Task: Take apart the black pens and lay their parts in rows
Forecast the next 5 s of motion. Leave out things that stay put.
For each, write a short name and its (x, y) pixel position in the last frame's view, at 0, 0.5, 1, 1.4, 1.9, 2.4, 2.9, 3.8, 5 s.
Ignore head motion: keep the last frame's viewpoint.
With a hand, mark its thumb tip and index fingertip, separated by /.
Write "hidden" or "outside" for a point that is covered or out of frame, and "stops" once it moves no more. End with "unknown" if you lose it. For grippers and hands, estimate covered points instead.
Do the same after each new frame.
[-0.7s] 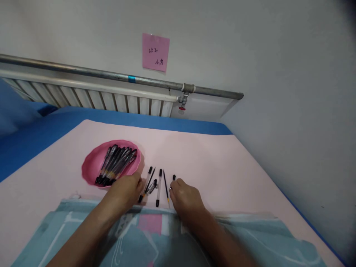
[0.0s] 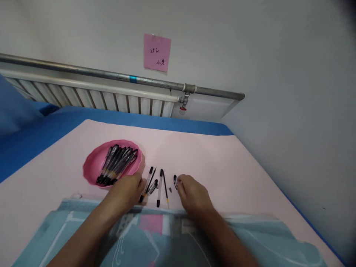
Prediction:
clear and black pen cap: (176, 182) (176, 183) (175, 183) (175, 184) (175, 181) (175, 181) (171, 183) (164, 183) (164, 181)
small metal pen tip: (170, 190) (170, 190) (170, 190) (170, 190) (170, 190) (170, 190) (170, 190) (163, 194) hidden
left hand: (145, 179)/(141, 185) (142, 181)/(145, 182) (144, 183)/(147, 185) (146, 186)/(150, 189) (144, 185)/(149, 188) (144, 183)/(145, 187) (145, 180)/(141, 186) (146, 183)/(143, 189) (145, 179)/(144, 182)
right hand: (180, 182)/(177, 184) (182, 181)/(178, 182) (181, 181)/(178, 183) (181, 181)/(177, 183) (171, 194)/(160, 189) (185, 180)/(178, 177) (175, 184)/(170, 182) (167, 183)/(162, 181) (171, 190)/(163, 178)

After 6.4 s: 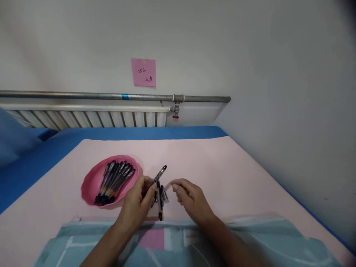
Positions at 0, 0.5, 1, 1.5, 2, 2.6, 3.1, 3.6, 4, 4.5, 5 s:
black pen with clear barrel: (152, 184) (172, 206) (178, 204) (165, 195) (167, 199) (169, 199) (169, 197) (170, 198) (168, 198) (167, 205) (169, 200)
clear and black pen cap: (161, 173) (178, 190) (186, 186) (185, 186) (184, 186) (184, 186) hidden hidden hidden (185, 196) (187, 194)
small metal pen tip: hidden hidden hidden (170, 179) hidden hidden hidden hidden hidden (176, 185) (177, 183)
left hand: (156, 185)/(154, 185) (181, 200)/(180, 204) (183, 202)/(183, 212) (169, 192)/(172, 196) (173, 197)/(174, 199) (173, 196)/(174, 207) (173, 195)/(173, 206) (173, 195)/(172, 208) (171, 194)/(171, 206) (170, 192)/(171, 204) (172, 194)/(170, 208)
right hand: (175, 184)/(170, 185) (181, 179)/(172, 186) (189, 173)/(182, 178) (175, 182)/(178, 188) (173, 184)/(176, 189) (173, 184)/(178, 188) (174, 183)/(175, 186) (175, 184)/(174, 186) (173, 183)/(176, 187) (177, 184)/(173, 183) (174, 184)/(174, 186)

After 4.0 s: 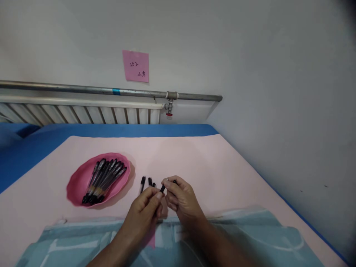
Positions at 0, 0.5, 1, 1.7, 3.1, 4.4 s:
black pen with clear barrel: (159, 195) (158, 202) (160, 197) (158, 202) (143, 207) (162, 195)
thin black ink refill: hidden hidden hidden hidden (189, 169) (172, 186)
clear and black pen cap: hidden (176, 193) (177, 191) (180, 190) hidden (180, 167)
left hand: (162, 191)/(161, 204) (161, 190)/(162, 201) (162, 192)/(160, 206) (162, 190)/(165, 202) (155, 189)/(155, 196) (146, 176)/(145, 180)
right hand: (164, 181)/(167, 184) (168, 181)/(164, 181) (165, 181)/(165, 183) (171, 176)/(169, 178) (197, 158)/(201, 160) (176, 168)/(176, 168)

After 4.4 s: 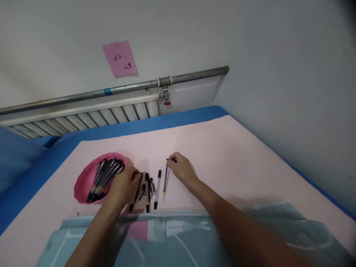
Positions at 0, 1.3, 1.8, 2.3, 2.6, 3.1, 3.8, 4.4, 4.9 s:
black pen with clear barrel: (157, 189) (157, 189) (157, 189) (157, 189) (156, 188) (155, 188) (153, 187) (143, 174) (143, 174)
thin black ink refill: (165, 180) (160, 186) stops
clear and black pen cap: (174, 160) (169, 181) (167, 181) (164, 184) (163, 183) stops
left hand: (138, 173)/(139, 176) (148, 184)/(157, 186) (148, 184)/(157, 185) (148, 185)/(157, 185) (148, 185)/(157, 187) (148, 186)/(157, 186) (148, 186)/(157, 187) (119, 169)/(124, 165) (109, 172)/(109, 170)
right hand: (169, 162)/(169, 162) (165, 183)/(166, 184) (170, 186)/(163, 176) (169, 186)/(163, 181) (167, 186)/(164, 184) (163, 185)/(163, 182) (166, 184)/(163, 180) (171, 177)/(166, 177) (170, 177)/(166, 179)

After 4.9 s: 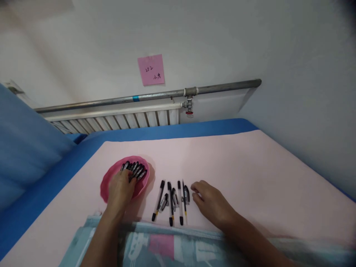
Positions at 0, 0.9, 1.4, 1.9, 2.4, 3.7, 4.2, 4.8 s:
black pen with clear barrel: hidden hidden (191, 206) (193, 203) (193, 208) (187, 198) stops
clear and black pen cap: hidden hidden (196, 189) (195, 188) (199, 183) (204, 188) (208, 187) (209, 186)
right hand: (196, 192)/(191, 193) (195, 190)/(191, 192) (197, 180)/(187, 186) (197, 181)/(189, 187) (204, 169)/(195, 176) (189, 184)/(192, 189) (191, 183)/(195, 188) (192, 183)/(189, 185)

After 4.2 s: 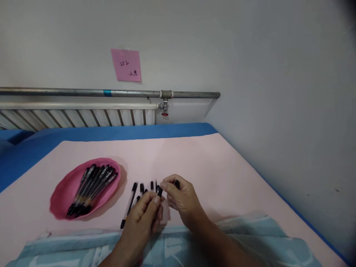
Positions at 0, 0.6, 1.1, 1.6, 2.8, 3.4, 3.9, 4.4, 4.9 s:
black pen with clear barrel: (158, 196) (157, 196) (157, 196) (158, 198) (151, 214) (146, 218) (168, 202) stops
thin black ink refill: hidden hidden hidden hidden hidden (190, 166) (190, 168) (186, 173) (175, 198)
clear and black pen cap: (177, 184) (177, 183) (176, 185) (173, 183) (174, 181) (204, 164) (201, 163) (196, 165) (182, 173)
left hand: (160, 196)/(160, 208) (160, 196)/(159, 207) (160, 194)/(160, 207) (161, 194)/(160, 207) (158, 194)/(161, 201) (159, 195)/(158, 201) (173, 185)/(171, 192) (167, 184)/(162, 193) (166, 206)/(159, 217)
right hand: (161, 182)/(166, 186) (162, 181)/(160, 184) (161, 181)/(161, 185) (161, 181)/(162, 185) (165, 183)/(165, 184) (200, 158)/(201, 161) (201, 158)/(203, 161) (195, 161)/(196, 163) (177, 177)/(178, 181)

